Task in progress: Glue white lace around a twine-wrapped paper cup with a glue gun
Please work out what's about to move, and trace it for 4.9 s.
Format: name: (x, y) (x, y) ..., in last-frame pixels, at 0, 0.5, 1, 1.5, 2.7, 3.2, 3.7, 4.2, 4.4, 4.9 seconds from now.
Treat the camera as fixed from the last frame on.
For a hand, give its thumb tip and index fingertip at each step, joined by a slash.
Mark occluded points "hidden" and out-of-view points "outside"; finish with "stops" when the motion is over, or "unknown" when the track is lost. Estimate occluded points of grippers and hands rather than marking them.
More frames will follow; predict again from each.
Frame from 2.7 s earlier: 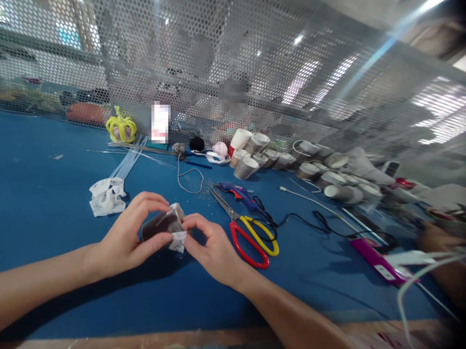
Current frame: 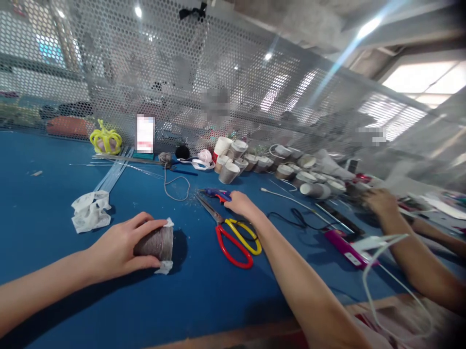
twine-wrapped paper cup: (155, 243) (154, 235) (154, 235) (154, 235) (153, 234) stops
white lace strip: (165, 266) (165, 254) stops
blue hot glue gun: (221, 196) (226, 184) (211, 216) (209, 218) (207, 216) (208, 221) (209, 219) (209, 217) (210, 221) (210, 221)
left hand: (159, 255)/(167, 222) (160, 247)/(165, 216) (158, 246)/(165, 215) (158, 247)/(165, 216) (157, 246)/(165, 215) (158, 243)/(164, 213) stops
right hand: (221, 195)/(221, 193) (215, 200)/(214, 203) (202, 228)/(211, 238) (201, 229)/(211, 241) (199, 229)/(209, 241) (200, 233)/(210, 242) (200, 231)/(211, 241) (201, 230)/(212, 242) (202, 233)/(213, 243) (202, 233)/(214, 245)

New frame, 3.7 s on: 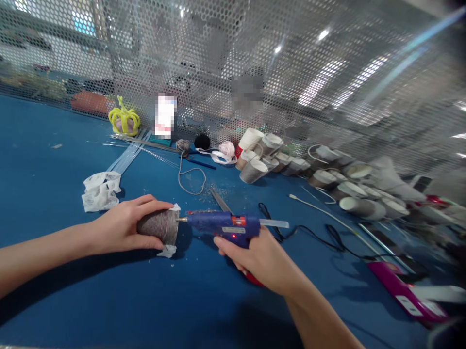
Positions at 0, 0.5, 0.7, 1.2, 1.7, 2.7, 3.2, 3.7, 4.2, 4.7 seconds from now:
blue hot glue gun: (227, 226) (227, 223) (228, 228) (229, 228) (231, 234) (234, 231) (235, 231) stops
left hand: (163, 240)/(173, 208) (162, 240)/(173, 208) (162, 241)/(173, 208) (164, 239)/(173, 208) (167, 235)/(171, 207) stops
right hand: (214, 237)/(226, 251) (215, 236)/(226, 252) (216, 239)/(227, 253) (215, 239)/(228, 257) (218, 246)/(227, 256) (218, 244)/(227, 255) (220, 243)/(228, 256) (220, 247)/(230, 260) (221, 247)/(231, 258) (222, 246)/(234, 260)

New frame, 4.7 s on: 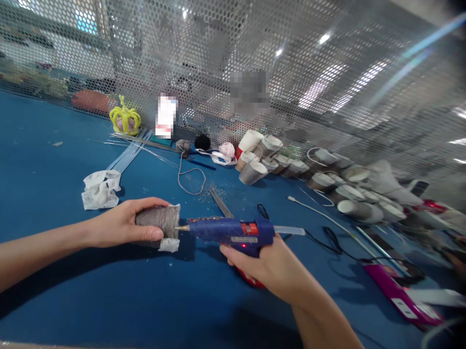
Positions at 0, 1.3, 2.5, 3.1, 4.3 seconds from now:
twine-wrapped paper cup: (157, 223) (159, 231) (158, 221) (160, 233) (161, 236)
white lace strip: (169, 244) (171, 255) (170, 244) (172, 258) (179, 219)
blue hot glue gun: (236, 233) (233, 229) (233, 234) (236, 225) (240, 209)
left hand: (166, 232)/(172, 210) (164, 245)/(175, 212) (165, 225)/(172, 207) (168, 249)/(176, 212) (162, 258)/(176, 207)
right hand: (221, 246)/(233, 259) (216, 242)/(227, 255) (217, 250)/(228, 259) (218, 238)/(229, 254) (224, 222)/(227, 241)

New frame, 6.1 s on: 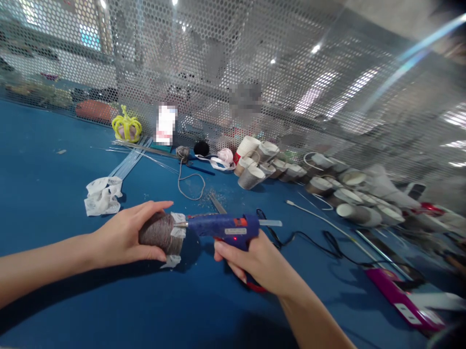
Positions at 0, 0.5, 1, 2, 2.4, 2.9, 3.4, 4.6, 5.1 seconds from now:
twine-wrapped paper cup: (160, 234) (160, 233) (160, 233) (156, 224) (155, 218) (157, 230) (159, 227) (165, 237) (163, 249)
white lace strip: (178, 228) (178, 228) (178, 227) (171, 235) (170, 214) (176, 230) (174, 243) (177, 232) (176, 241)
blue hot glue gun: (229, 228) (231, 227) (234, 228) (239, 223) (233, 228) (235, 223) (250, 199) (245, 205) (245, 205)
left hand: (166, 250)/(173, 205) (166, 251)/(171, 204) (166, 248)/(171, 203) (162, 212)/(168, 205) (160, 195)/(170, 209) (167, 213)/(169, 217) (165, 225)/(166, 214) (166, 244)/(171, 241) (163, 243)/(162, 250)
right hand: (214, 242)/(220, 259) (216, 241)/(223, 259) (217, 242)/(224, 259) (221, 239)/(225, 255) (217, 243)/(223, 255) (218, 239)/(223, 253) (243, 200)/(243, 209) (179, 247)/(178, 253) (180, 257)/(179, 262)

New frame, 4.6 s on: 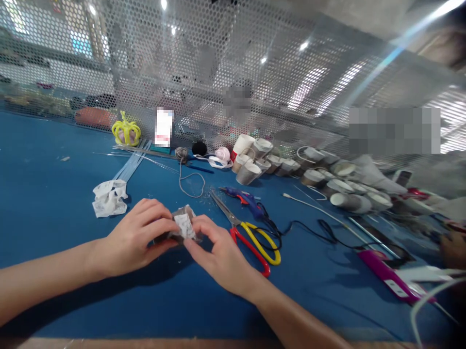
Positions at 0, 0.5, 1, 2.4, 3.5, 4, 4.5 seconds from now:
twine-wrapped paper cup: (173, 231) (173, 241) (174, 245) (170, 249) (168, 252) (166, 243) (170, 239)
white lace strip: (184, 226) (184, 233) (184, 233) (180, 240) (182, 241) (179, 231) (180, 228)
left hand: (175, 237)/(179, 234) (173, 236)/(172, 243) (172, 227)/(169, 231) (174, 224)/(165, 233) (178, 224)/(185, 235) (180, 229)/(180, 226) (182, 236)/(178, 222)
right hand: (187, 239)/(187, 244) (188, 248)/(188, 252) (188, 247)/(190, 252) (187, 253)/(193, 264) (189, 254)/(196, 265) (186, 246)/(187, 252) (183, 243)/(186, 248)

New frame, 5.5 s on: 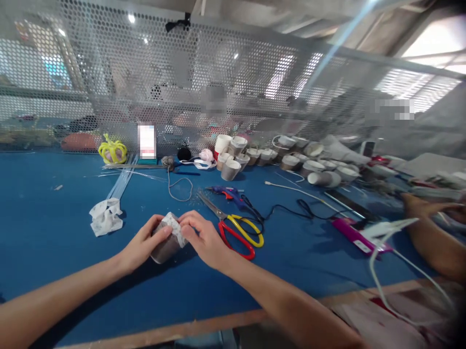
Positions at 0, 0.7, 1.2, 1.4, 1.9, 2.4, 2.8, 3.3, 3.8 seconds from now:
twine-wrapped paper cup: (167, 240) (168, 233) (170, 226) (166, 218) (180, 212) (178, 211) (176, 211) (176, 212) (174, 214)
white lace strip: (174, 227) (174, 218) (170, 224) (164, 222) (178, 212) (181, 202) (182, 204) (183, 203) (183, 207)
left hand: (172, 225)/(173, 225) (167, 222)/(173, 221) (174, 239)/(173, 214) (175, 231)/(168, 201) (188, 225)/(179, 198) (187, 228)/(180, 195) (186, 225)/(178, 194) (184, 225)/(177, 193) (184, 218)/(178, 197)
right hand: (179, 226)/(182, 238) (179, 219)/(182, 232) (186, 228)/(183, 219) (184, 226)/(186, 196) (185, 222)/(184, 194) (188, 206)/(188, 213) (187, 206)/(189, 211) (189, 205)/(194, 216) (187, 209)/(192, 217)

